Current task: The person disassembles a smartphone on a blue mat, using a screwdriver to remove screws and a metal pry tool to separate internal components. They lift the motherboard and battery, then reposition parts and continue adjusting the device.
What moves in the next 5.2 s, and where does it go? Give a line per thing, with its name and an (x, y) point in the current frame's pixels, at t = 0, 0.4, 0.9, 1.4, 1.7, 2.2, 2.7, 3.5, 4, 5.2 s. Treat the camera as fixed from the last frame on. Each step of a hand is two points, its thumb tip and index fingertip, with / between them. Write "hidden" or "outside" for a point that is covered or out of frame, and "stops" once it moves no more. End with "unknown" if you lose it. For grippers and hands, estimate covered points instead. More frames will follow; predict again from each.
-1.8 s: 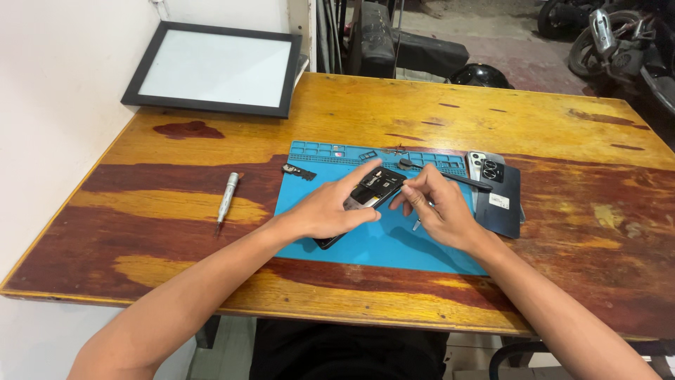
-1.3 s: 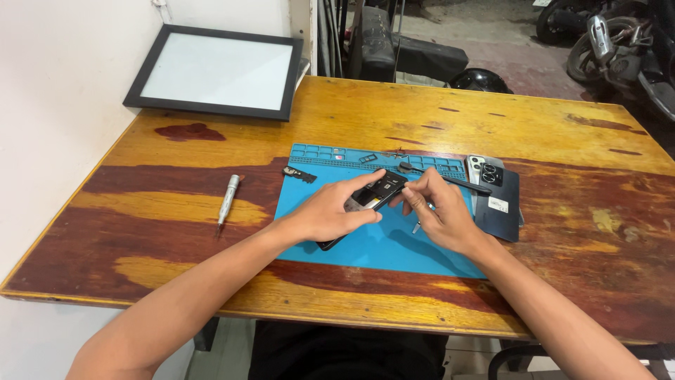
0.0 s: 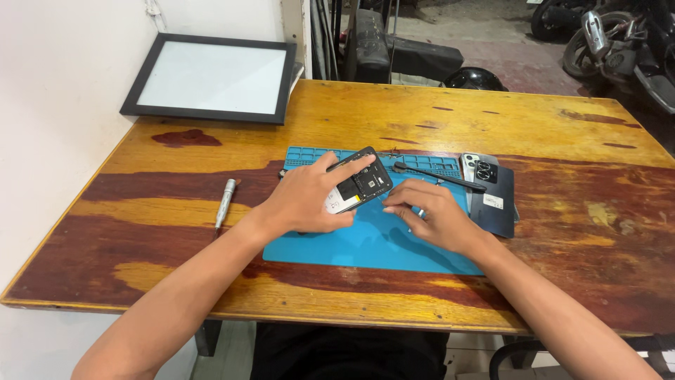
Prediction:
opened black smartphone: (346, 191) (348, 193) (351, 201) (339, 209) (339, 213) (337, 222) (337, 227) stops
thin metal pry tool: (422, 212) (417, 212) (411, 211) (411, 218) (397, 214) stops
black cleaning brush: (440, 177) (440, 177) (440, 177) (440, 177) (434, 177) (421, 221) (415, 231) (420, 204) (382, 211) (342, 231)
left hand: (351, 218)/(372, 157) (355, 219)/(371, 155) (360, 225)/(342, 156) (337, 236)/(344, 168) (341, 243)/(350, 177) (344, 248)/(354, 198) (317, 237)/(338, 179) (309, 249)/(331, 208) (309, 252)/(326, 205) (283, 244)/(307, 204)
right hand: (389, 213)/(387, 207) (388, 210)/(388, 203) (395, 215)/(394, 212) (407, 207)/(408, 192) (450, 185)/(449, 176) (432, 219)/(433, 227) (425, 233)/(424, 232) (423, 205)/(441, 214) (391, 213)/(390, 210) (356, 235)/(334, 224)

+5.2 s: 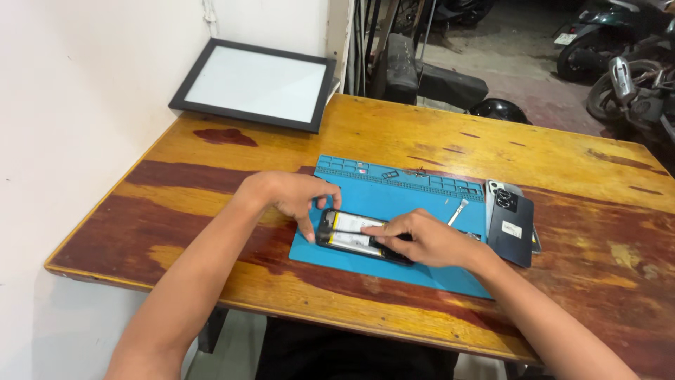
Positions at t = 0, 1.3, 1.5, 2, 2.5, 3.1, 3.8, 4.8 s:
black cleaning brush: (374, 236) (424, 240) (443, 242) (371, 215) (365, 242) (364, 244) (374, 229) (371, 221)
left hand: (307, 244)/(331, 209) (332, 225)/(319, 211) (331, 226)/(320, 212) (342, 202)/(319, 210) (341, 203)/(319, 210) (341, 200)/(318, 210) (342, 205)/(320, 210) (341, 209)/(322, 209)
right hand: (381, 243)/(360, 230) (443, 247)/(433, 239) (460, 247)/(454, 239) (390, 227)/(373, 213) (376, 251)/(355, 238) (370, 251)/(350, 237) (387, 241)/(372, 231) (379, 231)/(366, 222)

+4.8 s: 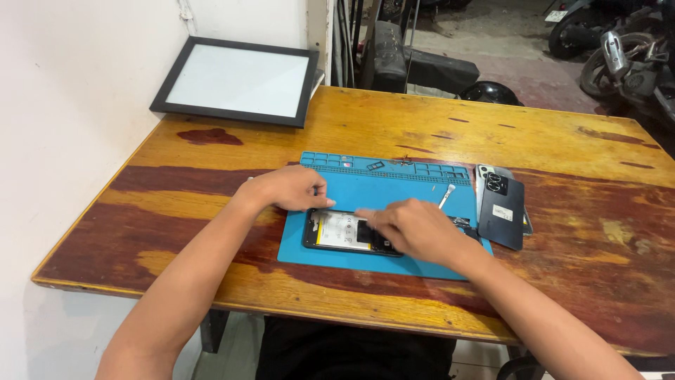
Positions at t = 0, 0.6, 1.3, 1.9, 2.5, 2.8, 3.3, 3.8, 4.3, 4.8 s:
black cleaning brush: (361, 215) (377, 222) (406, 237) (355, 240) (373, 211) (421, 213) (425, 214) (431, 213) (443, 232) (442, 237)
left hand: (333, 205)/(313, 206) (332, 206)/(312, 207) (334, 214)/(308, 206) (331, 216)/(308, 205) (338, 184)/(312, 197) (334, 201)/(308, 198) (331, 200)/(310, 197) (332, 205)/(308, 198) (374, 278)/(392, 230) (374, 279)/(388, 228)
right hand: (370, 225)/(357, 217) (389, 230)/(372, 220) (424, 245)/(406, 237) (373, 247)/(354, 237) (385, 216)/(371, 208) (428, 221)/(414, 213) (428, 222)/(414, 213) (440, 222)/(427, 214) (456, 235)/(443, 226) (452, 239)/(441, 233)

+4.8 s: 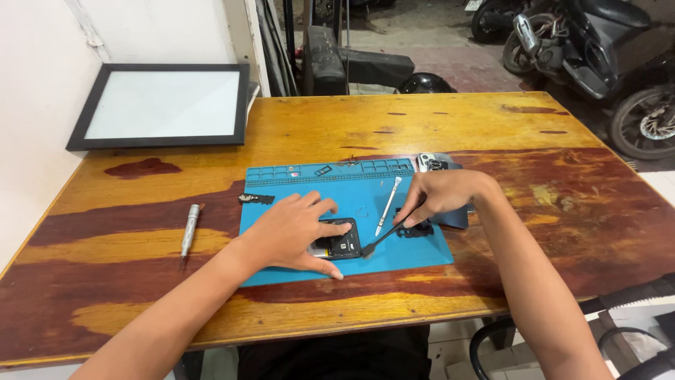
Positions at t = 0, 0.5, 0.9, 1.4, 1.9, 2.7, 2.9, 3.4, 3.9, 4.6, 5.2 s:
black cleaning brush: (394, 229) (342, 240) (290, 255) (319, 224) (333, 199) (374, 193) stops
silver precision screwdriver: (189, 232) (189, 232) (189, 232) (189, 232) (189, 232) (286, 189) (329, 188) (364, 182) (355, 190) (344, 195) (343, 191)
left hand: (337, 282)/(344, 229) (313, 226)/(325, 205) (274, 201)/(279, 190) (249, 193)/(277, 182) (233, 171)/(223, 175) (282, 172)/(284, 159) (321, 184)/(325, 168) (343, 269)/(344, 220) (340, 270)/(339, 222) (337, 268)/(338, 221) (351, 265)/(345, 191)
right hand: (407, 229)/(397, 224) (367, 241)/(353, 234) (337, 247)/(325, 241) (327, 227)/(315, 226) (356, 204)/(346, 198) (346, 198)/(340, 163) (329, 212)/(323, 179) (357, 186)/(356, 185) (355, 192)/(355, 169) (338, 191)/(352, 178) (345, 195)/(334, 166)

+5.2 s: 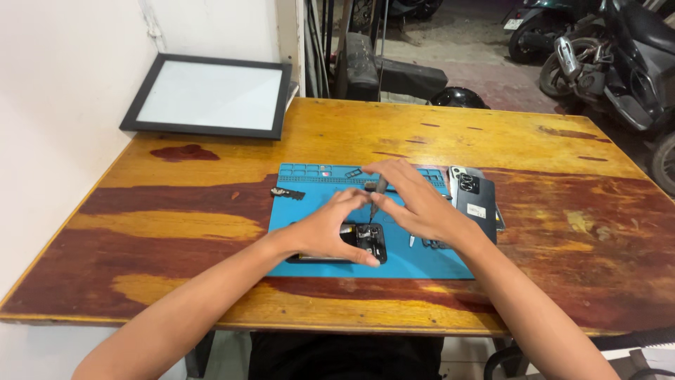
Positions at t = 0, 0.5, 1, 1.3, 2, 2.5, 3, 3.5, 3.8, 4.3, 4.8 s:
silver precision screwdriver: (378, 193) (381, 203) (386, 199) (396, 195) (388, 201) (389, 205) (392, 206) (374, 205) (374, 206) (354, 201) (360, 208)
left hand: (373, 268)/(373, 196) (371, 254)/(373, 192) (363, 211)/(366, 204) (365, 234)/(369, 222) (365, 236)/(365, 226) (382, 226)/(386, 210) (366, 202)/(358, 204) (353, 217)/(352, 216) (357, 223)/(359, 216) (365, 216)/(364, 206) (370, 223)/(343, 209)
right hand: (375, 199)/(366, 169) (378, 187)/(380, 181) (375, 200)/(386, 186) (385, 196)/(397, 184) (381, 218)/(381, 199) (384, 189)/(380, 181) (390, 186)/(397, 185) (377, 188)/(381, 189) (375, 189)/(382, 191) (348, 186)/(359, 187) (354, 185)/(368, 186)

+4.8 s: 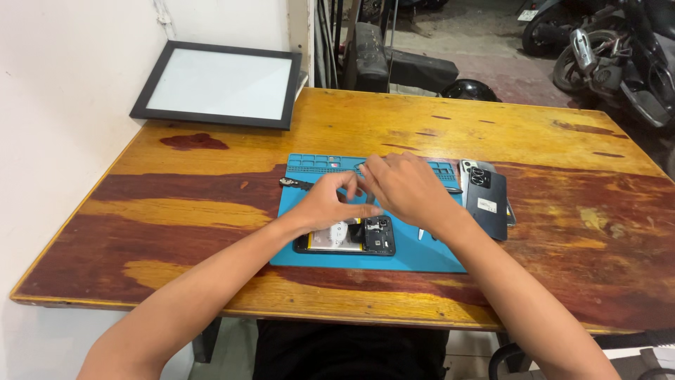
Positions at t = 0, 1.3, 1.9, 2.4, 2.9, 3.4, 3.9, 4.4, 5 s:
silver precision screwdriver: (370, 197) (375, 216) (382, 207) (378, 213) (378, 221) (375, 223) (384, 220) (385, 222) hidden
left hand: (379, 213)/(351, 199) (347, 260)/(357, 211) (357, 237)/(357, 208) (353, 238)/(357, 207) (365, 242)/(339, 229) (361, 244)/(365, 221) (347, 257)/(366, 207) (351, 253)/(364, 207) (360, 260)/(362, 221)
right hand: (364, 174)/(378, 176) (365, 187)/(374, 197) (367, 210)/(383, 210) (369, 222)/(364, 212) (364, 196)/(378, 205) (361, 199)/(376, 202) (367, 194)/(383, 201) (368, 194)/(381, 201) (352, 207)/(368, 214)

